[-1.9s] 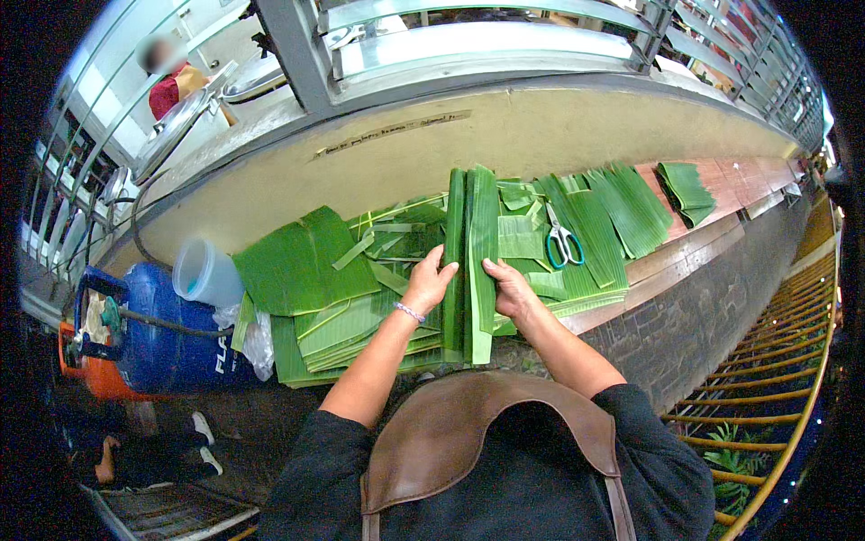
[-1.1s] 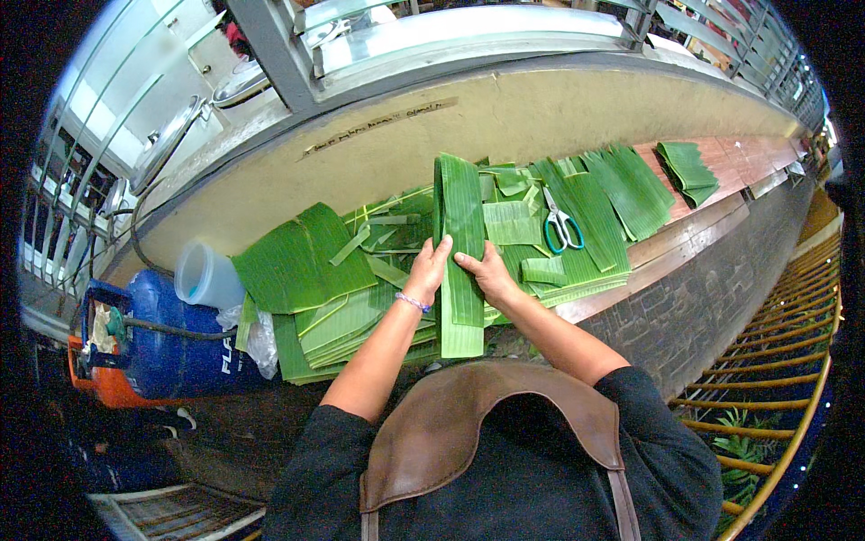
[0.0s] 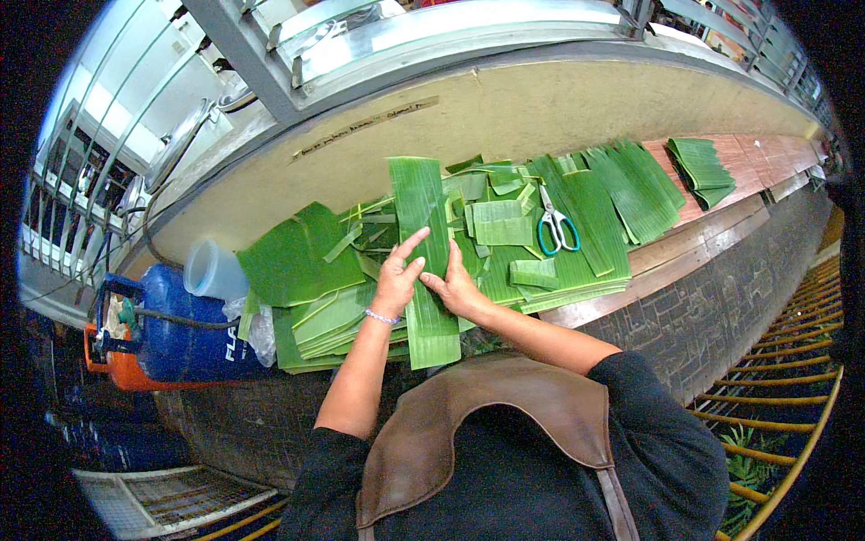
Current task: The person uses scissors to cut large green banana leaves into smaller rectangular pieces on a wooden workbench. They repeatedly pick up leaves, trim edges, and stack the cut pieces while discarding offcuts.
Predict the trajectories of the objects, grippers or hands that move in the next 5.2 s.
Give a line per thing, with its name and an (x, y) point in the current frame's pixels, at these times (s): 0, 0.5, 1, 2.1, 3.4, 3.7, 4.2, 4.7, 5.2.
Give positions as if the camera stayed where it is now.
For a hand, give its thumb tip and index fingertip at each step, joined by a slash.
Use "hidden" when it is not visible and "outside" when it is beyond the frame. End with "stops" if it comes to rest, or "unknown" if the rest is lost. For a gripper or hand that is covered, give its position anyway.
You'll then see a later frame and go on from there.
folded banana leaf: (424, 257) (383, 274) (363, 301) (385, 319) (403, 317) (408, 320) (404, 320) (402, 320) (387, 243)
teal-handled scissors: (551, 220) (549, 213) (565, 226) (482, 275) (495, 278) (490, 271) (484, 270) (479, 258) (442, 243)
left hand: (424, 265)/(423, 229) (382, 293)/(371, 250) (351, 320)/(349, 287) (373, 335)/(378, 294) (384, 341)/(398, 298) (393, 341)/(408, 297) (388, 341)/(404, 299) (385, 338)/(398, 290) (349, 260)/(364, 229)
right hand: (420, 275)/(449, 236) (553, 225)/(557, 216) (559, 220)/(557, 224) (491, 316)/(487, 267) (502, 319)/(498, 276) (487, 310)/(487, 264) (483, 309)/(483, 267) (476, 289)/(478, 259) (474, 223)/(431, 233)

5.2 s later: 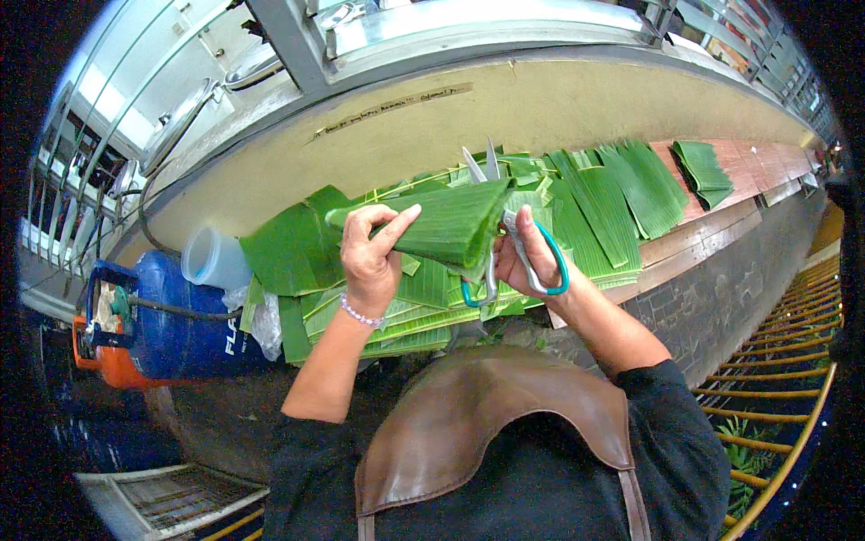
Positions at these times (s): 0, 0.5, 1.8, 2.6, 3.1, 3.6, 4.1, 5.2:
folded banana leaf: (432, 225) (416, 248) (343, 210) (360, 204) (354, 202) (367, 188) (378, 181) (379, 184)
teal-handled scissors: (504, 223) (510, 219) (479, 227) (475, 212) (478, 293) (475, 289) (481, 291) (472, 295)
left hand: (386, 242)/(412, 208) (414, 271)/(432, 240) (345, 217)/(317, 183) (354, 215)/(338, 179) (348, 218)/(328, 182) (373, 214)/(346, 171) (392, 210)/(364, 162) (391, 215)/(365, 168)
right hand: (522, 208)/(474, 217) (477, 240)/(477, 210) (467, 249)/(458, 226) (474, 228)/(458, 219) (485, 334)/(459, 290) (477, 326)/(455, 287) (484, 330)/(463, 288) (469, 335)/(465, 291)

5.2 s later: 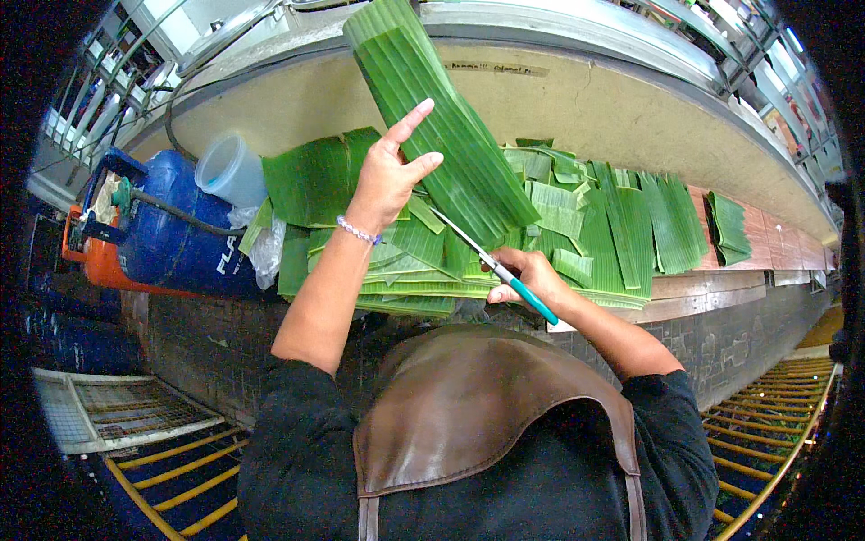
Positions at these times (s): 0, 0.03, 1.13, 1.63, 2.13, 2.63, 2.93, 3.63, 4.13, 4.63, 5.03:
folded banana leaf: (439, 128) (438, 129) (420, 118) (426, 115) (424, 118) (436, 144) (443, 145) (434, 145) (414, 127) stops
teal-handled scissors: (496, 266) (496, 266) (506, 248) (509, 247) (516, 258) (542, 271) (539, 267) (521, 270) (516, 272) (513, 250) (516, 253)
left hand: (443, 162)/(429, 108) (441, 161)/(427, 108) (433, 145)/(403, 94) (437, 145)/(407, 91) (432, 148)/(403, 95) (435, 167)/(419, 119) (446, 177)/(430, 123) (437, 178)/(421, 121) (421, 160)/(398, 107) (429, 165)/(404, 111) (431, 168)/(406, 112)
right hand: (485, 305)/(488, 262) (485, 305)/(489, 262) (493, 273)/(488, 238) (489, 274)/(492, 245) (499, 293)/(504, 262) (538, 309)/(522, 257) (533, 303)/(520, 259) (510, 305)/(509, 273) (502, 303)/(502, 254) (498, 274)/(496, 237) (499, 276)/(500, 239)

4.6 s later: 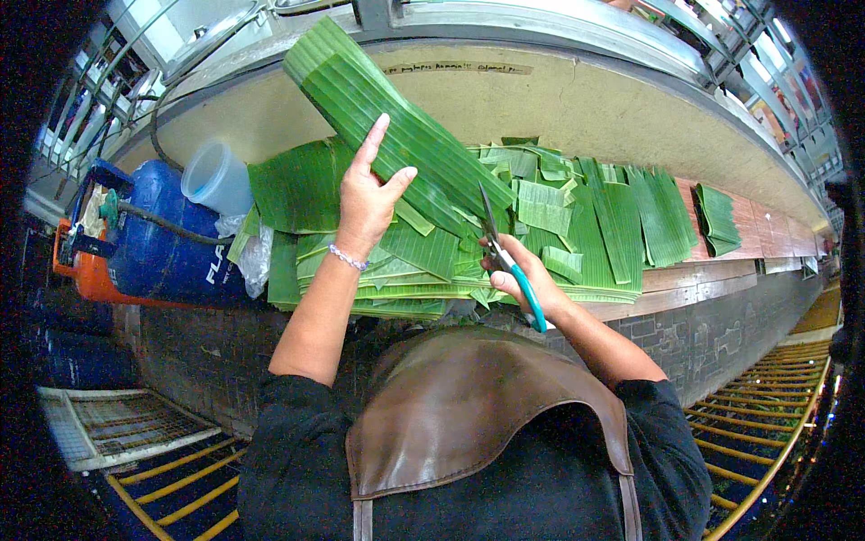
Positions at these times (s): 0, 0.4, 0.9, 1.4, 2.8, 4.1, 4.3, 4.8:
folded banana leaf: (400, 137) (403, 137) (406, 135) (403, 135) (414, 156) (381, 141) (383, 142) (388, 145)
teal-handled scissors: (501, 256) (505, 258) (506, 257) (507, 262) (527, 273) (498, 248) stops
left hand: (414, 173)/(387, 119) (417, 176)/(390, 120) (423, 176)/(393, 116) (432, 173)/(386, 115) (431, 193)/(406, 127) (405, 175)/(363, 122) (409, 177)/(366, 123) (416, 178)/(373, 126)
right hand: (487, 280)/(485, 242) (489, 282)/(488, 244) (492, 284)/(491, 251) (487, 287)/(492, 266) (518, 307)/(510, 267) (485, 273)/(481, 234) stops

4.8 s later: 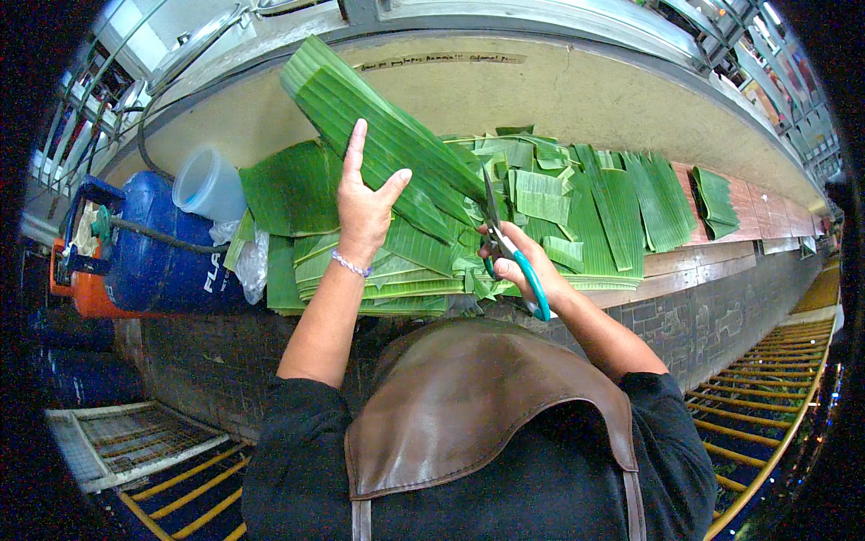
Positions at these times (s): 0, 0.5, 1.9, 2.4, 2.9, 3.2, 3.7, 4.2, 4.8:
folded banana leaf: (383, 142) (381, 142) (351, 137) (378, 140) (419, 138) (432, 132) (439, 128) (422, 130) (420, 134)
teal-handled scissors: (503, 242) (504, 242) (493, 251) (492, 269) (504, 274) (511, 269) (512, 266) (503, 268) (498, 274)
left hand: (413, 175)/(366, 123) (412, 174)/(364, 121) (384, 176)/(329, 122) (378, 179)/(322, 121) (395, 179)/(335, 120) (406, 174)/(336, 116) (411, 177)/(335, 116) (397, 181)/(325, 120) unknown
right hand: (493, 268)/(484, 229) (488, 270)/(489, 236) (470, 281)/(482, 237) (470, 300)/(480, 256) (483, 306)/(489, 260) (487, 304)/(506, 248) (490, 300)/(507, 243) (482, 307)/(492, 257) (477, 315)/(489, 259)

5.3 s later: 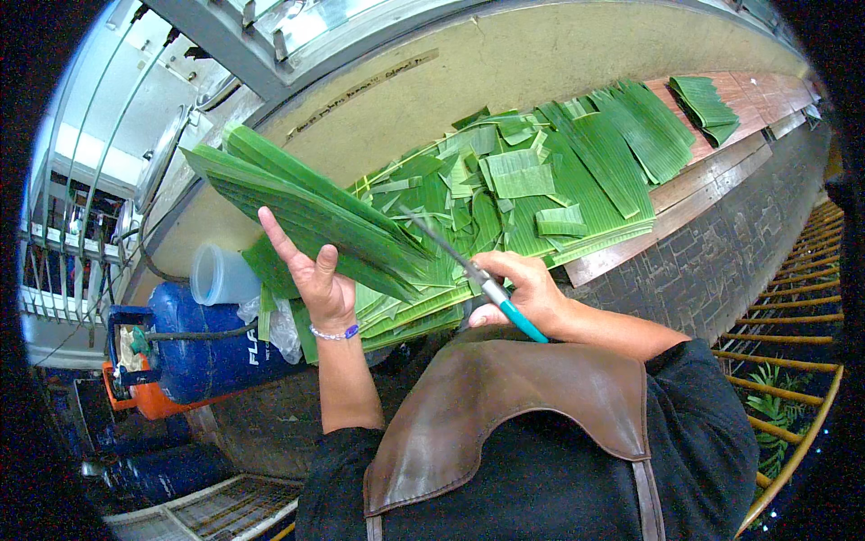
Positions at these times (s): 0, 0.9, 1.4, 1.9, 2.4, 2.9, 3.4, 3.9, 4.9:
folded banana leaf: (307, 214) (330, 228) (478, 229) (693, 127) (708, 101) stops
teal-handled scissors: (484, 280) (495, 222) (487, 213) (487, 213) (487, 213) (487, 213) (487, 213) (488, 211) (531, 167)
broad dark green banana leaf: (269, 269) (269, 269) (269, 269) (269, 269) (269, 269) (269, 269) (297, 247) (283, 235) (289, 211)
left hand: (339, 248)/(266, 210) (319, 261)/(339, 247) (406, 213)/(435, 203) (516, 212)/(525, 209) (462, 291)/(456, 284) (388, 283)/(377, 278) (360, 269)/(343, 257) (289, 244)/(288, 240) (278, 224)/(274, 208)
right hand: (467, 325)/(471, 264) (497, 225)/(492, 196) (547, 212)/(527, 196) (715, 167)/(713, 158) (694, 96)/(686, 103) (568, 221)/(563, 200) (560, 237)/(559, 213) (507, 239)/(500, 207) (519, 176)/(526, 176)

